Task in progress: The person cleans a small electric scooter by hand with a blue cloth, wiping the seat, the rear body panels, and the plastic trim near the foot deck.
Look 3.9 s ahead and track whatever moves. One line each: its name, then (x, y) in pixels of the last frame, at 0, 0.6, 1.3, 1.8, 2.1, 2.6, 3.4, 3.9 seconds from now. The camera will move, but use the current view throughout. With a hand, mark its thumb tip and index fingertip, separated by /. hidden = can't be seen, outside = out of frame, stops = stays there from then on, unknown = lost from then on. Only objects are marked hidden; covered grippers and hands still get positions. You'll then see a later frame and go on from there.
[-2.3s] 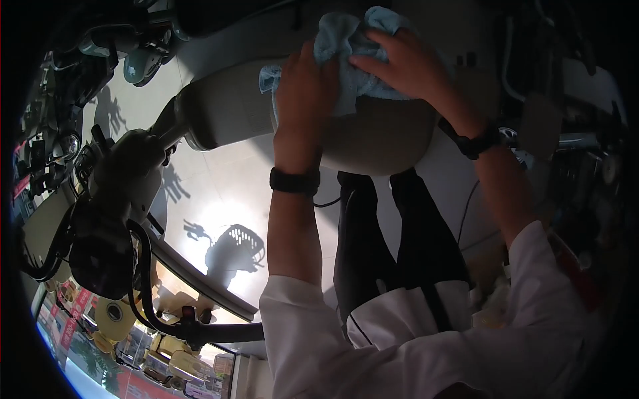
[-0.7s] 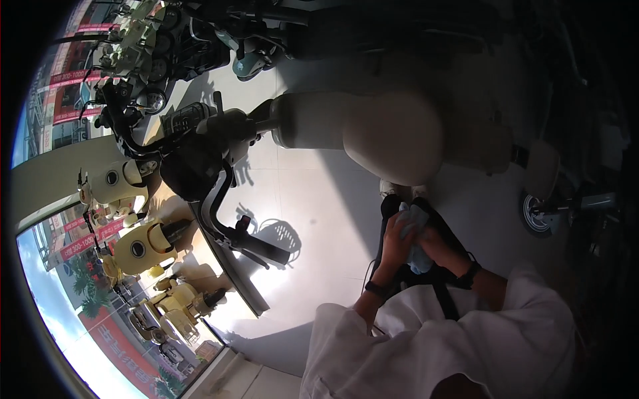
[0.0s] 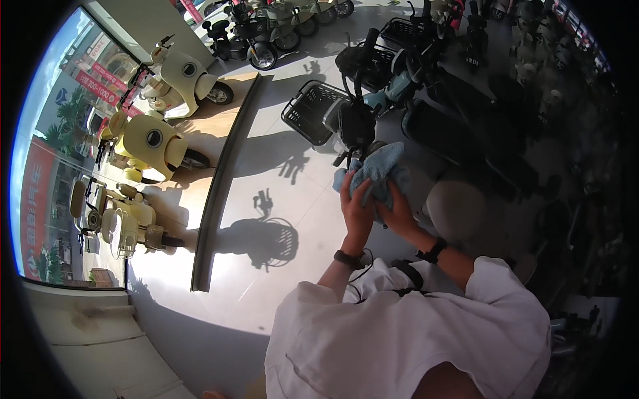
light blue cloth: (374, 170) (361, 157) (360, 160) (363, 164) (369, 135) (362, 148) (336, 107) (346, 125)
left hand: (373, 192)/(374, 179) (363, 167)/(360, 150) (355, 178)/(356, 160) (354, 185)/(356, 168) (352, 153)/(362, 131) (349, 152)/(360, 140) (319, 112)/(326, 101) (331, 134)/(338, 131)
right hand: (377, 199)/(383, 177) (367, 177)/(371, 163) (359, 189)/(362, 175) (363, 191)/(365, 181) (363, 157)/(369, 142) (348, 163)/(362, 148) (318, 125)/(331, 108) (327, 123)/(336, 116)

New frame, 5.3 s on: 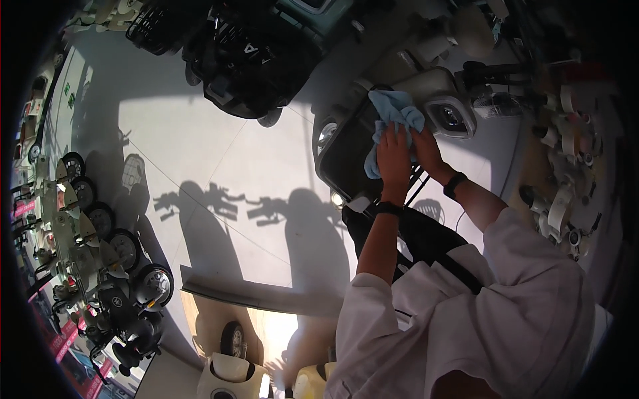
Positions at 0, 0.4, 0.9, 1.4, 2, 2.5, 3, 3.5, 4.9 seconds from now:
light blue cloth: (394, 118) (395, 166) (428, 187) (486, 94) (489, 99) (517, 96) (513, 95) (517, 101) (525, 95)
left hand: (403, 143)/(402, 125) (405, 193)/(408, 179) (420, 212)/(424, 194) (486, 120)/(494, 97) (483, 126)/(490, 102) (522, 123)/(530, 105) (516, 119)/(521, 99) (518, 119)/(521, 101) (523, 108)/(527, 90)
right hand: (410, 136)/(406, 125) (415, 181)/(410, 168) (433, 200)/(430, 193) (481, 121)/(483, 107) (495, 128)/(497, 108) (518, 116)/(521, 104) (514, 114)/(515, 104) (520, 113)/(519, 106) (527, 109)/(528, 95)

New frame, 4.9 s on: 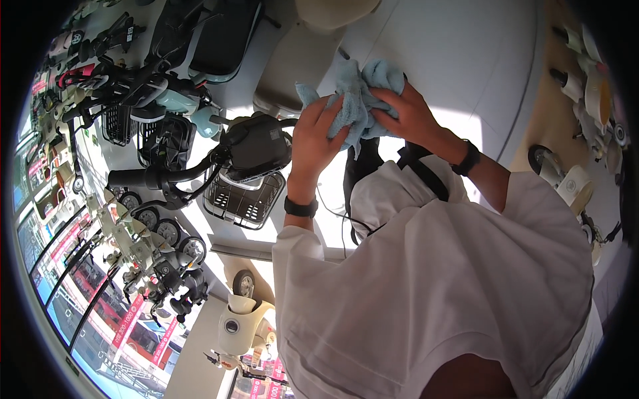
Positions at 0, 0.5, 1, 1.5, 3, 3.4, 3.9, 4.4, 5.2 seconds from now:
light blue cloth: (355, 98) (358, 91) (391, 90) (455, 58) outside outside outside outside outside
left hand: (345, 125)/(343, 97) (351, 116)/(345, 90) (391, 106)/(386, 81) (445, 69)/(440, 47) outside outside outside outside outside
right hand: (376, 111)/(371, 89) (377, 112)/(372, 89) (420, 100)/(409, 84) (466, 69)/(456, 53) outside outside outside outside outside

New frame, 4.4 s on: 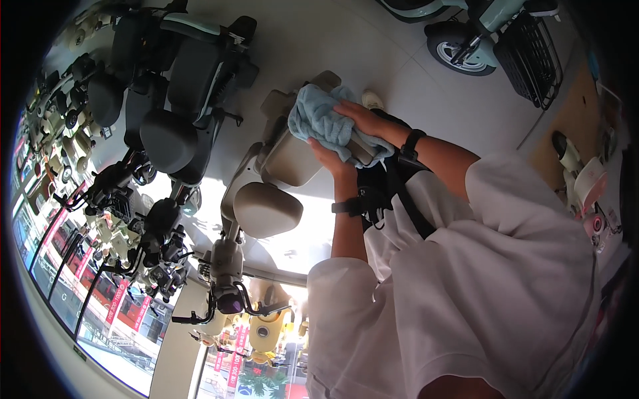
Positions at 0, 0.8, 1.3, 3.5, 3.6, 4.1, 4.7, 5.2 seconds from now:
light blue cloth: (323, 119) (341, 130) (341, 105) hidden hidden hidden hidden hidden
left hand: (311, 140)/(320, 124) (342, 144)/(338, 131) (345, 113)/(342, 100) unknown
right hand: (339, 107)/(329, 108) (361, 128)/(351, 120) (355, 103)/(343, 102) unknown

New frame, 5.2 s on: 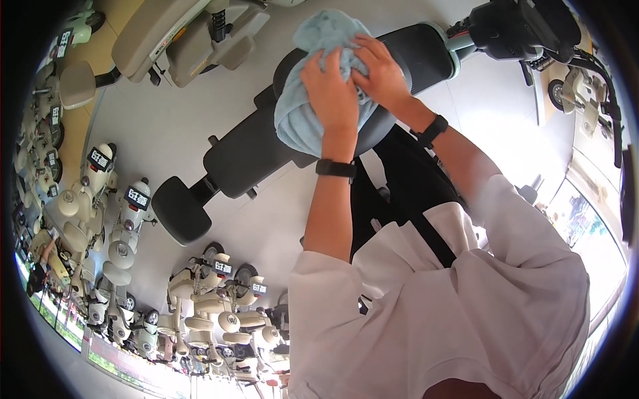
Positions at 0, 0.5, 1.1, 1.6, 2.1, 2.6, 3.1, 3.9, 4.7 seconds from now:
light blue cloth: (321, 75) (328, 95) (330, 90) (384, 68) (332, 66) (303, 112) (376, 82) (450, 110) (387, 43)
left hand: (347, 72)/(339, 48) (353, 147)/(335, 118) (344, 137)/(334, 109) (386, 115)/(392, 82) (330, 78)/(323, 42) (318, 157)/(299, 139) (386, 140)/(388, 114) (448, 130)/(455, 107) (396, 68)/(392, 52)
right hand: (352, 69)/(352, 48) (347, 129)/(335, 106) (348, 122)/(339, 103) (401, 101)/(401, 80) (338, 60)/(336, 43) (314, 149)/(300, 134) (393, 129)/(391, 107) (459, 118)/(458, 104) (396, 61)/(391, 40)

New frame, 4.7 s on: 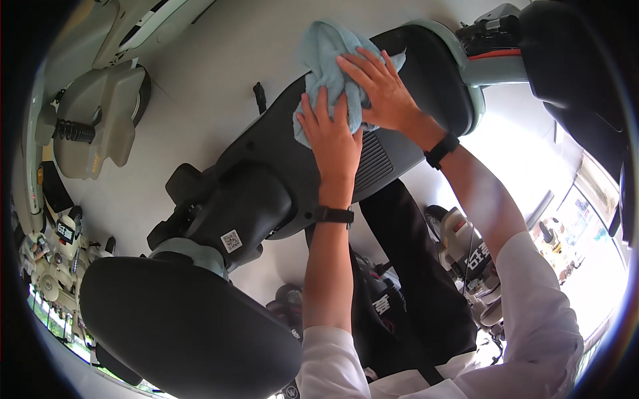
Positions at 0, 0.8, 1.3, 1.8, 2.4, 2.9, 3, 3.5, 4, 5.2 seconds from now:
light blue cloth: (334, 76) (333, 87) (334, 75) (372, 140) (337, 172) (323, 108) (350, 133) (359, 86) (367, 110) (378, 98)
left hand: (356, 124)/(345, 96) (350, 123)/(332, 87) (347, 123)/(338, 85) (367, 200)/(377, 164) (341, 229)/(341, 194) (330, 157)/(321, 121) (357, 190)/(354, 155) (362, 135)/(364, 97) (364, 159)/(368, 125) (376, 149)/(378, 114)
right hand: (355, 108)/(341, 70) (356, 113)/(342, 77) (357, 108)/(342, 71) (384, 182)/(378, 149) (364, 217)/(346, 183) (345, 141)/(328, 106) (376, 175)/(359, 141) (378, 122)/(370, 88) (384, 149)/(374, 115) (392, 138)/(383, 102)

